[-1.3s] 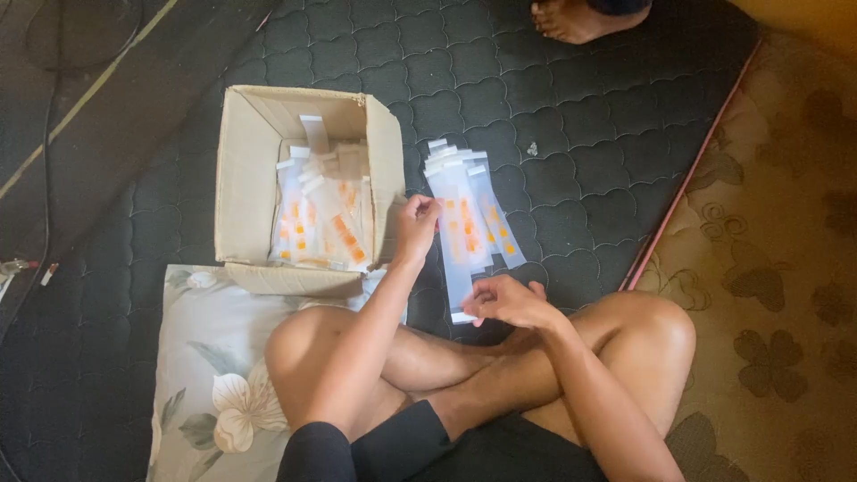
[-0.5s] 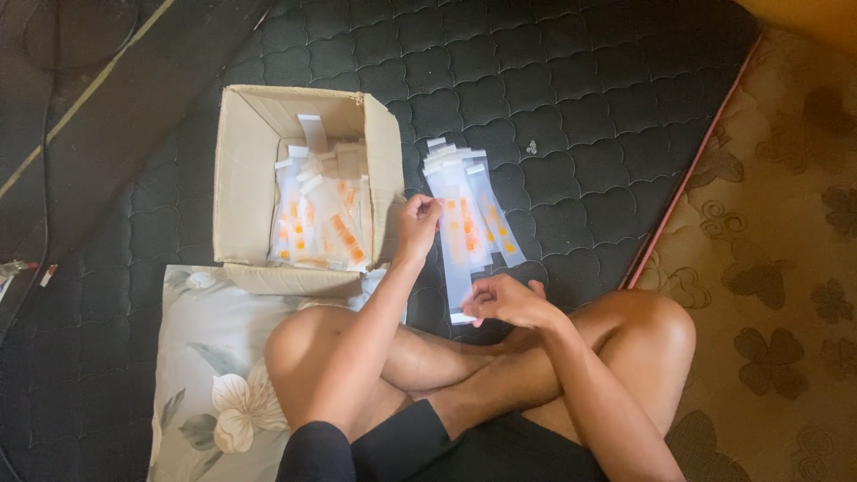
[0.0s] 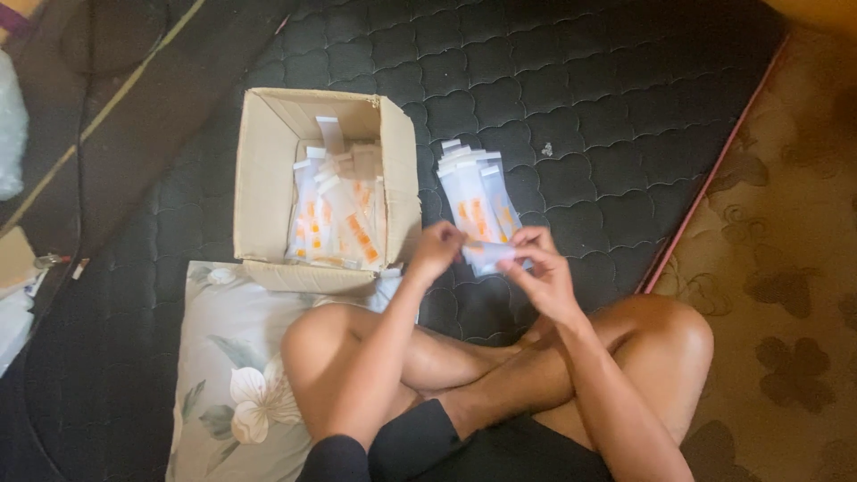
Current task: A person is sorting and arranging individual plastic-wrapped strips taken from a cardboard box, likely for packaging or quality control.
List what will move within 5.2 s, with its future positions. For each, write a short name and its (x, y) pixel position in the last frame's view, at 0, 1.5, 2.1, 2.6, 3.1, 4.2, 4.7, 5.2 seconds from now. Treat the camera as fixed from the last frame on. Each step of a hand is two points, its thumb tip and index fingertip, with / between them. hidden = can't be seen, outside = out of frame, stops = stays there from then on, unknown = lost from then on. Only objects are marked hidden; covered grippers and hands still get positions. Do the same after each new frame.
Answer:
translucent plastic strip with orange print: (487, 250) (463, 266) (465, 263) (464, 236) (472, 226) (466, 219) stops
translucent plastic strip with orange print: hidden hidden hidden hidden hidden hidden (302, 181) (449, 252)
left hand: (465, 235)/(464, 241) (457, 204)/(459, 207) (459, 207)/(460, 209) (448, 187)/(446, 188) (464, 201)/(459, 194) (334, 221)/(339, 222) (298, 193)/(270, 166) (413, 228)/(412, 227)
right hand: (501, 263)/(501, 256) (478, 335)/(470, 343) (474, 307)/(468, 318) (470, 267)/(469, 274) (474, 262)/(472, 259) (350, 215)/(360, 209) (316, 193)/(322, 196) (431, 244)/(445, 257)

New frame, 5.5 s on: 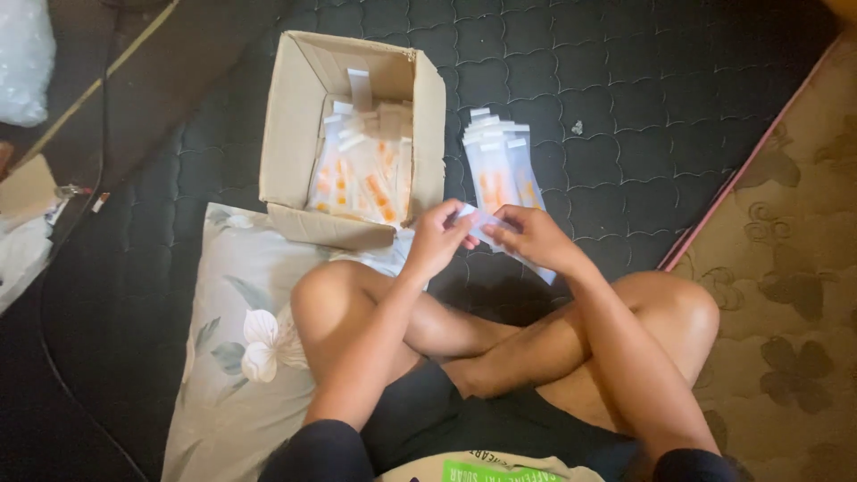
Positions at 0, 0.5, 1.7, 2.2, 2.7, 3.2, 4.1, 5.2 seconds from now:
translucent plastic strip with orange print: (505, 240) (492, 222) (499, 214) (501, 214) (527, 241) (499, 238) (490, 234) (537, 203)
left hand: (477, 216)/(474, 219) (431, 206)/(433, 211) (436, 202)/(439, 204) (438, 206)/(441, 206) (500, 227)/(503, 217) (489, 178)/(490, 182) (486, 174)/(488, 174) (466, 209)/(462, 206)
right hand: (487, 232)/(488, 234) (551, 225)/(551, 221) (557, 220)/(560, 217) (559, 217)/(563, 214) (530, 209)/(538, 196) (502, 242)/(506, 225) (488, 275)/(486, 263) (567, 200)/(568, 203)

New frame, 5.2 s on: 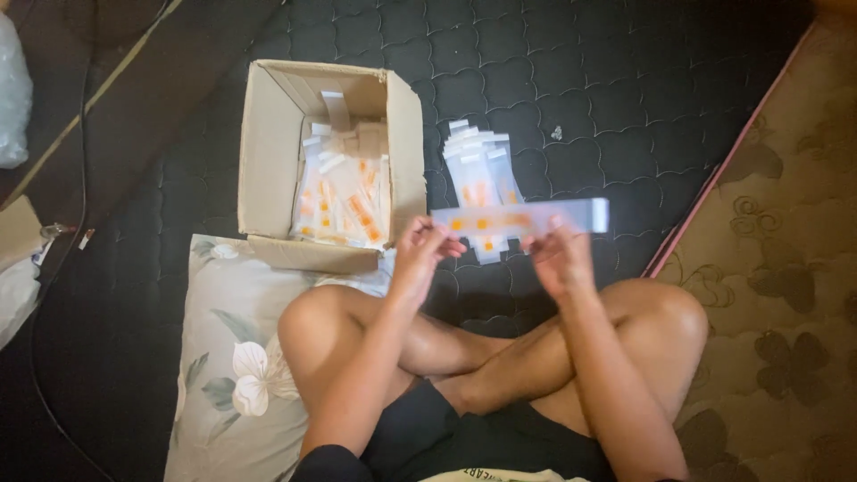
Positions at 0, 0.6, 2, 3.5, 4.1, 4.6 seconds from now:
translucent plastic strip with orange print: (518, 218) (496, 224) (505, 237) (472, 223) (490, 238) (492, 246)
left hand: (447, 229)/(444, 226) (432, 230)/(428, 227) (475, 251)/(481, 232) (458, 183)/(458, 187) (466, 218)/(467, 223) (478, 222)/(482, 217)
right hand: (548, 213)/(549, 215) (513, 223)/(522, 219) (504, 228)/(504, 223) (481, 292)/(483, 279) (504, 253)/(505, 245) (519, 220)/(497, 221)

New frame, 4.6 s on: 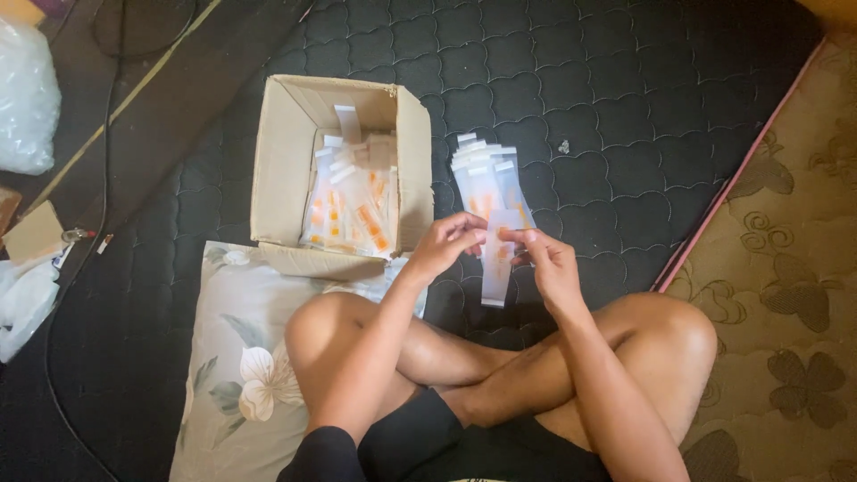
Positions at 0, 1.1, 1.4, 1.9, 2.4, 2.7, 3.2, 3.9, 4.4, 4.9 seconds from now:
translucent plastic strip with orange print: (498, 257) (472, 265) (472, 265) (472, 267) (472, 256) (489, 218) (534, 251) (499, 229) (502, 229) (520, 231)
left hand: (484, 234)/(488, 228) (462, 208)/(461, 209) (463, 209)/(462, 211) (465, 209)/(464, 212) (448, 201)/(449, 201) (423, 216)/(417, 213) (490, 252)/(487, 246) (424, 227)/(429, 226) (426, 225)/(432, 224) (446, 245)/(447, 248)
right hand: (526, 231)/(503, 233) (481, 307)/(473, 313) (482, 308)/(474, 315) (483, 308)/(473, 315) (489, 297)/(483, 301) (543, 231)/(563, 212) (485, 244)/(489, 247) (542, 228)/(548, 227) (548, 228)/(553, 226) (554, 228)/(558, 231)

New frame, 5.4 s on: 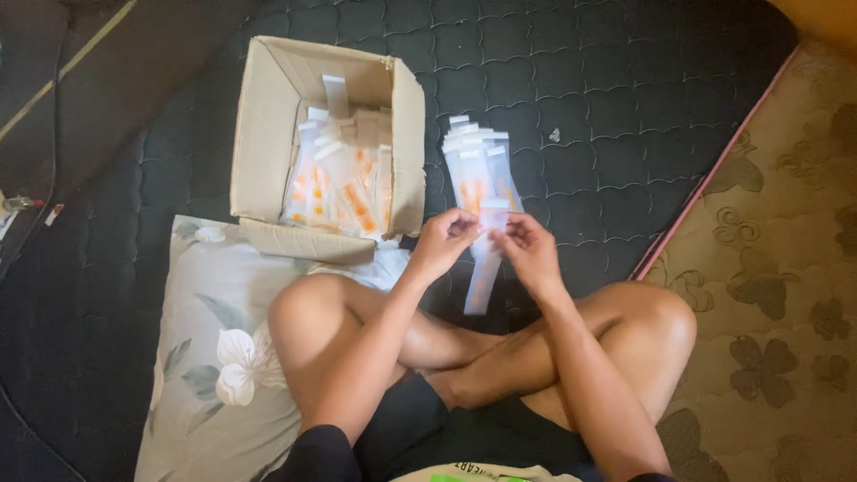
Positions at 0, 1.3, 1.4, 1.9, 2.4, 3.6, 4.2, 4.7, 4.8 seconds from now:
translucent plastic strip with orange print: (487, 256) (467, 229) (468, 228) (467, 230) (463, 198) (481, 210) (483, 208) (487, 209) (495, 210)
left hand: (478, 229)/(478, 219) (458, 184)/(459, 184) (459, 184)/(459, 184) (458, 185)/(459, 185) (423, 180)/(419, 177) (440, 218)/(437, 218) (442, 217)/(434, 208) (444, 219)/(435, 202) (452, 225)/(443, 205)
right hand: (493, 233)/(501, 219) (468, 294)/(465, 279) (467, 295)/(463, 279) (469, 296)/(465, 283) (517, 235)/(520, 227) (541, 213)/(546, 212) (536, 215)/(542, 212) (544, 215)/(548, 212) (550, 213)/(555, 210)

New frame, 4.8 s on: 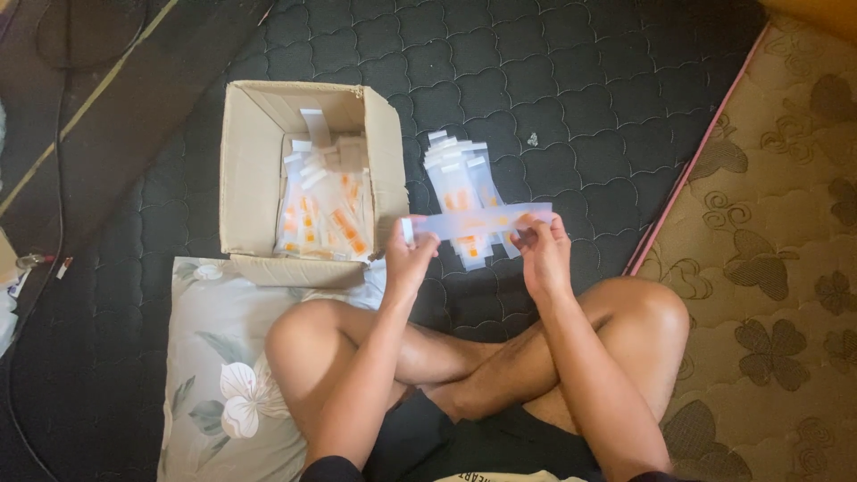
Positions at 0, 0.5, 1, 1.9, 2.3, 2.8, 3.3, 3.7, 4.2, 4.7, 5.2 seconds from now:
translucent plastic strip with orange print: (477, 221) (489, 269) (460, 254) (456, 254) (455, 255) (466, 247) (469, 242) (458, 249) (450, 242) (451, 243) (457, 223)
left hand: (436, 240)/(425, 221) (475, 251)/(474, 234) (439, 204)/(439, 203) (435, 203)/(436, 202) (434, 203)/(435, 202) (447, 226)/(446, 225) (457, 238)/(458, 229) (447, 210)/(447, 213) (443, 204)/(442, 208) (443, 206)/(442, 209) (440, 197)/(443, 198)
right hand: (531, 218)/(535, 215) (488, 233)/(493, 222) (466, 274)/(468, 258) (464, 293)/(460, 283) (463, 292)/(459, 288) (476, 256)/(474, 249) (489, 228)/(471, 230) (471, 255)/(462, 257) (464, 295)/(461, 301) (465, 298)/(459, 304) (477, 269)/(476, 272)

